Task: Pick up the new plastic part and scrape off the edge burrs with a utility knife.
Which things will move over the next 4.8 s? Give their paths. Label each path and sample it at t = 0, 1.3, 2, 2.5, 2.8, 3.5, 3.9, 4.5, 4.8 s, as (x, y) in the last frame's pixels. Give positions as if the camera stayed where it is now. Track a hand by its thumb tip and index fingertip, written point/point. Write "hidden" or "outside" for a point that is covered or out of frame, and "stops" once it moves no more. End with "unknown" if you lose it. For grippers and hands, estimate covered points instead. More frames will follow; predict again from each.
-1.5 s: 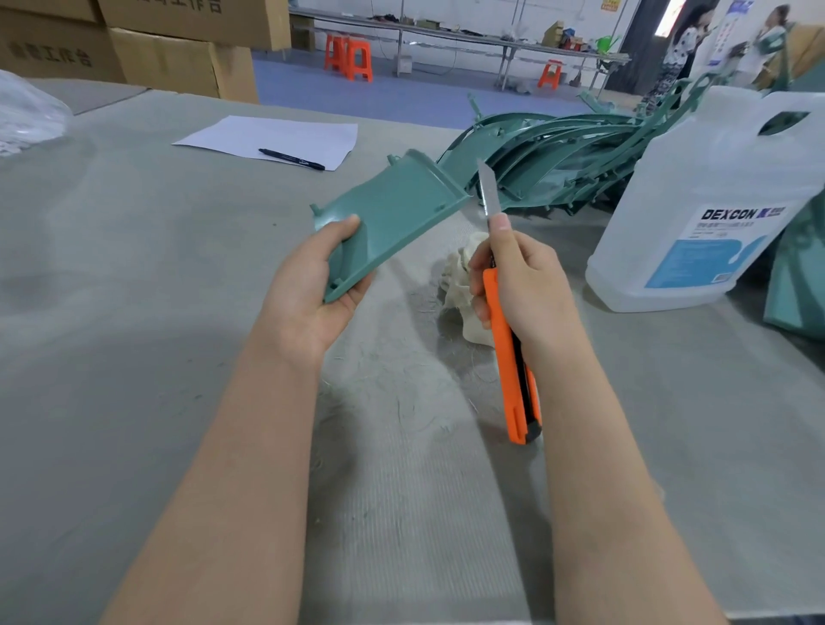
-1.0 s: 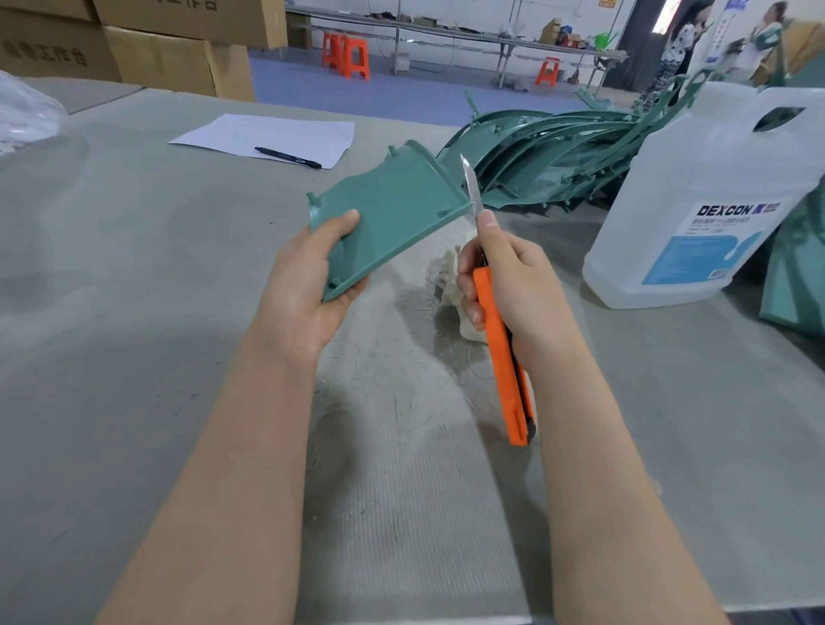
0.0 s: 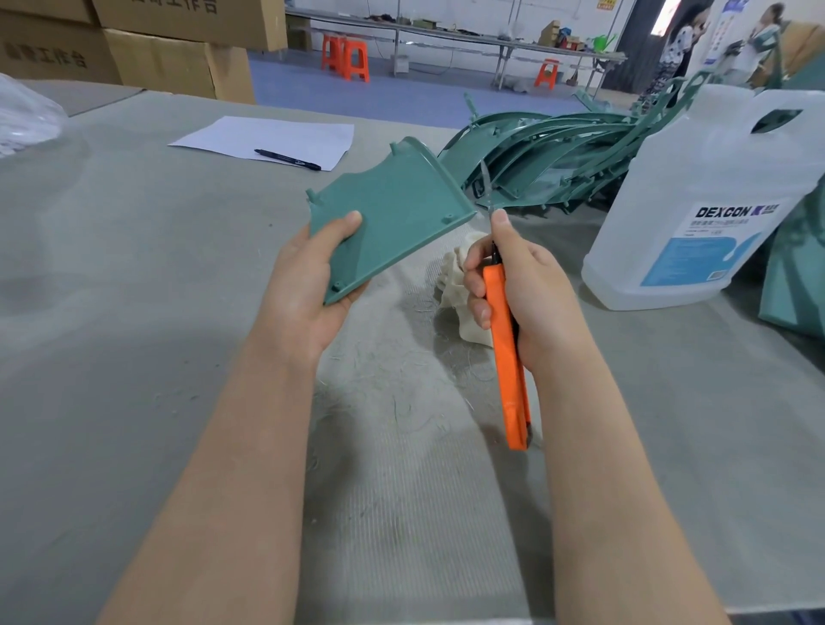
orange utility knife: (503, 322) (514, 315) (511, 316) (517, 304) (520, 310) (517, 314) (509, 314) (491, 313) (510, 308)
left hand: (357, 216)/(357, 210) (349, 213)/(348, 197) (356, 211)/(357, 195) (372, 216)/(375, 203) (378, 216)/(378, 203) (351, 204)/(352, 188) (355, 205)/(358, 191) stops
right hand: (494, 207)/(469, 264) (523, 208)/(486, 257) (500, 212)/(485, 264) (492, 239)/(486, 250) (496, 249)/(491, 268) (501, 214)/(491, 263) (502, 212)/(478, 261) (472, 215)/(462, 268) (510, 208)/(487, 262)

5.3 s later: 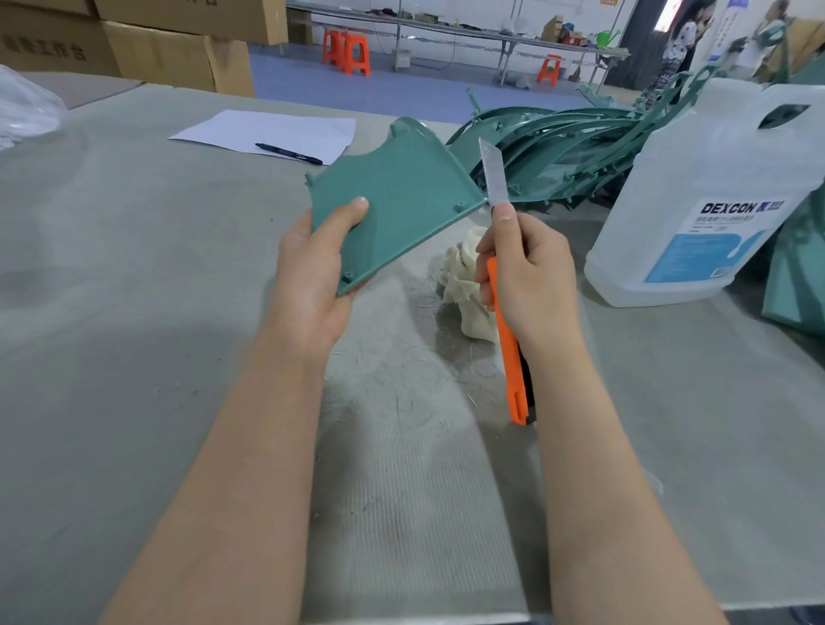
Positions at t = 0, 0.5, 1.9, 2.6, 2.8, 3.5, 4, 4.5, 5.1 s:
right hand: (504, 203)/(483, 257) (488, 194)/(490, 262) (476, 188)/(490, 260) (509, 193)/(488, 259) (512, 193)/(488, 257) (487, 199)/(482, 264) (491, 200)/(487, 263) (498, 199)/(490, 263) (470, 207)/(475, 270)

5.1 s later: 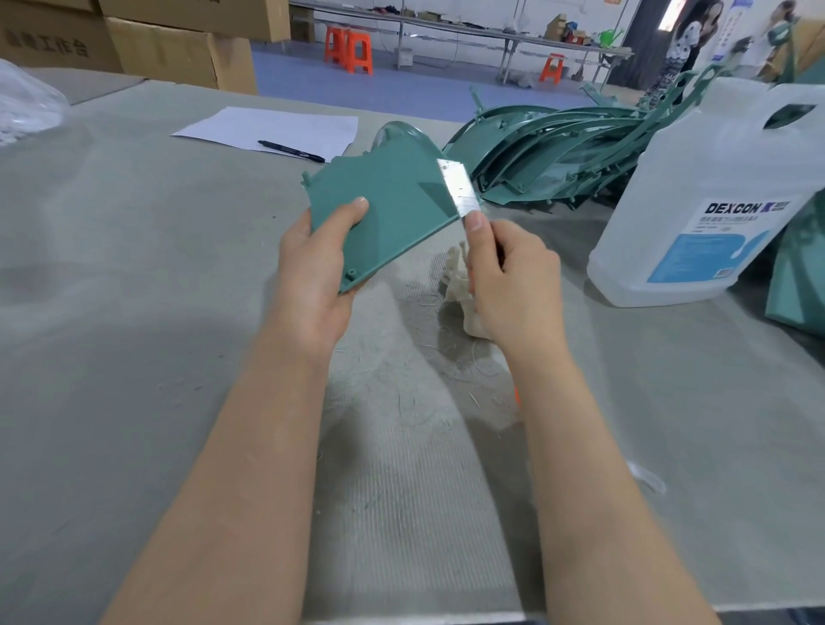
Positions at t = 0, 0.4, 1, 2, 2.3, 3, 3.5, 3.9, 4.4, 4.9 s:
green curved plastic part: (388, 198) (388, 194) (377, 190) (375, 191) (385, 193) (388, 197) (382, 187) (365, 191) (358, 204) (400, 139)
orange utility knife: (498, 303) (507, 306) (462, 303) (472, 286) (485, 283) (475, 283) (447, 302) (472, 285) (504, 324) (466, 318)
left hand: (363, 201)/(361, 186) (360, 199)/(361, 183) (351, 201)/(352, 187) (345, 200)/(356, 192) (352, 198)/(363, 190) (358, 203)/(371, 194) (355, 209)/(363, 194) (341, 204)/(348, 189) (337, 212)/(340, 194) (369, 188)/(413, 180)
right hand: (473, 205)/(478, 268) (488, 206)/(487, 266) (406, 237)/(429, 293) (431, 221)/(443, 281) (455, 209)/(468, 271) (435, 217)/(448, 276) (391, 242)/(415, 292) (427, 218)/(446, 275) (468, 266)/(467, 250) (436, 263)/(429, 257)

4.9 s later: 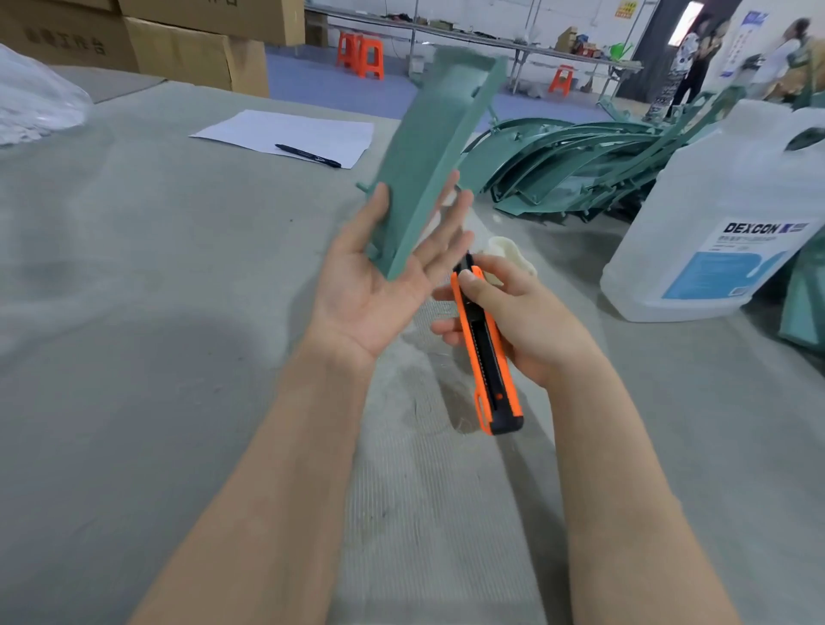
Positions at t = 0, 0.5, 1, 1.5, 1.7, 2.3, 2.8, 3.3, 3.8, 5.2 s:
green curved plastic part: (428, 152) (349, 189) (423, 197) (424, 201) (423, 203) (421, 204) (424, 207) (424, 210) (420, 203) (378, 170)
orange utility knife: (483, 329) (509, 334) (539, 288) (534, 299) (531, 297) (512, 289) (518, 290) (503, 294) (463, 309) (483, 296)
left hand: (395, 198)/(440, 192) (331, 207)/(342, 200) (388, 208)/(394, 198) (388, 209)/(399, 199) (387, 209)/(398, 201) (386, 215)/(389, 213) (389, 216)/(394, 213) (390, 218)/(396, 214) (382, 218)/(390, 215) (379, 197)/(386, 177)
right hand: (455, 274)/(448, 266) (469, 281)/(458, 286) (544, 215)/(524, 263) (532, 217)/(523, 273) (531, 218)/(522, 274) (508, 217)/(501, 273) (520, 215)/(521, 269) (500, 220)/(500, 280) (440, 245)/(455, 302) (454, 230)/(452, 273)

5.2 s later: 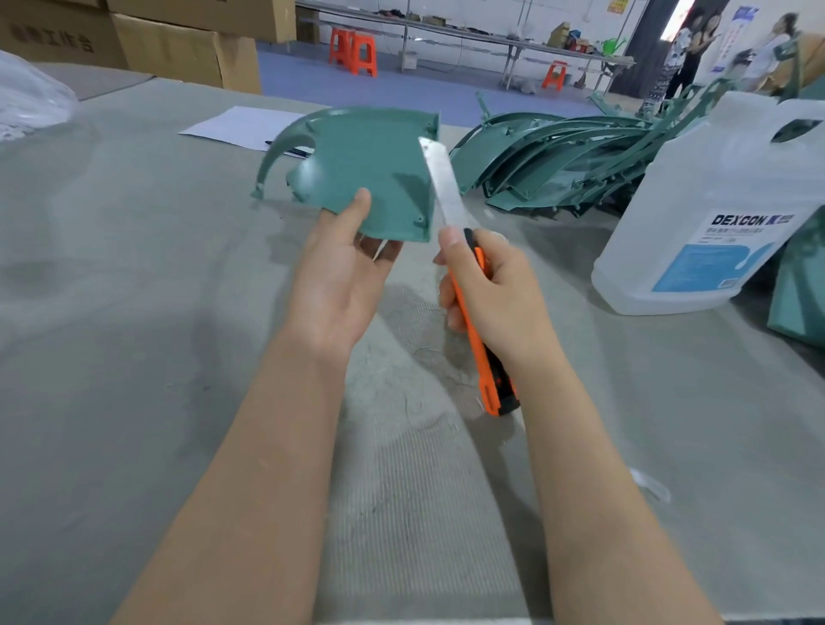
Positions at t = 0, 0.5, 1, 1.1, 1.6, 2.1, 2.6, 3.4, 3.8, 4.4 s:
green curved plastic part: (365, 165) (400, 187) (394, 195) (383, 177) (376, 220) (378, 217) (374, 213) (372, 212) (369, 209) (356, 189)
orange utility knife: (472, 290) (522, 275) (534, 286) (537, 293) (526, 304) (520, 305) (516, 303) (503, 301) (477, 302) (472, 294)
left hand: (367, 192)/(373, 172) (320, 154)/(394, 176) (405, 200)/(402, 187) (383, 177)/(386, 171) (372, 202)/(375, 200) (374, 201)/(378, 202) (368, 200)/(375, 200) (365, 199)/(372, 201) (363, 194)/(373, 192) (348, 172)/(356, 168)
right hand: (442, 225)/(441, 267) (494, 231)/(507, 232) (513, 221)/(515, 250) (529, 213)/(509, 255) (525, 224)/(497, 270) (524, 221)/(498, 278) (519, 214)/(495, 274) (498, 214)/(485, 281) (467, 221)/(460, 284) (468, 218)/(466, 279)

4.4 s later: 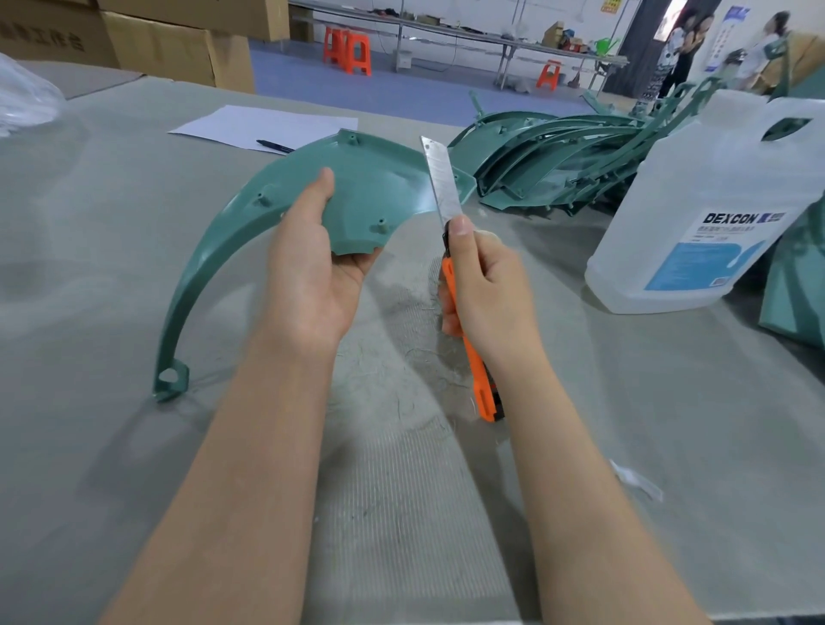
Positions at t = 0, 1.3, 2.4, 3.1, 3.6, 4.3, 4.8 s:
green curved plastic part: (346, 188) (352, 242) (351, 240) (347, 238) (342, 237) (335, 236) (343, 238)
orange utility knife: (464, 294) (476, 308) (429, 320) (423, 324) (428, 312) (412, 282) (423, 286)
left hand: (338, 170)/(346, 167) (352, 223)/(366, 221) (353, 222)/(367, 218) (348, 223)/(354, 216) (343, 220)/(356, 216) (328, 221)/(330, 220) (341, 224)/(351, 218)
right hand: (460, 217)/(457, 279) (475, 235)/(460, 268) (409, 246)/(400, 296) (399, 251)/(395, 303) (407, 241)/(395, 291) (381, 256)/(378, 217) (394, 256)/(398, 224)

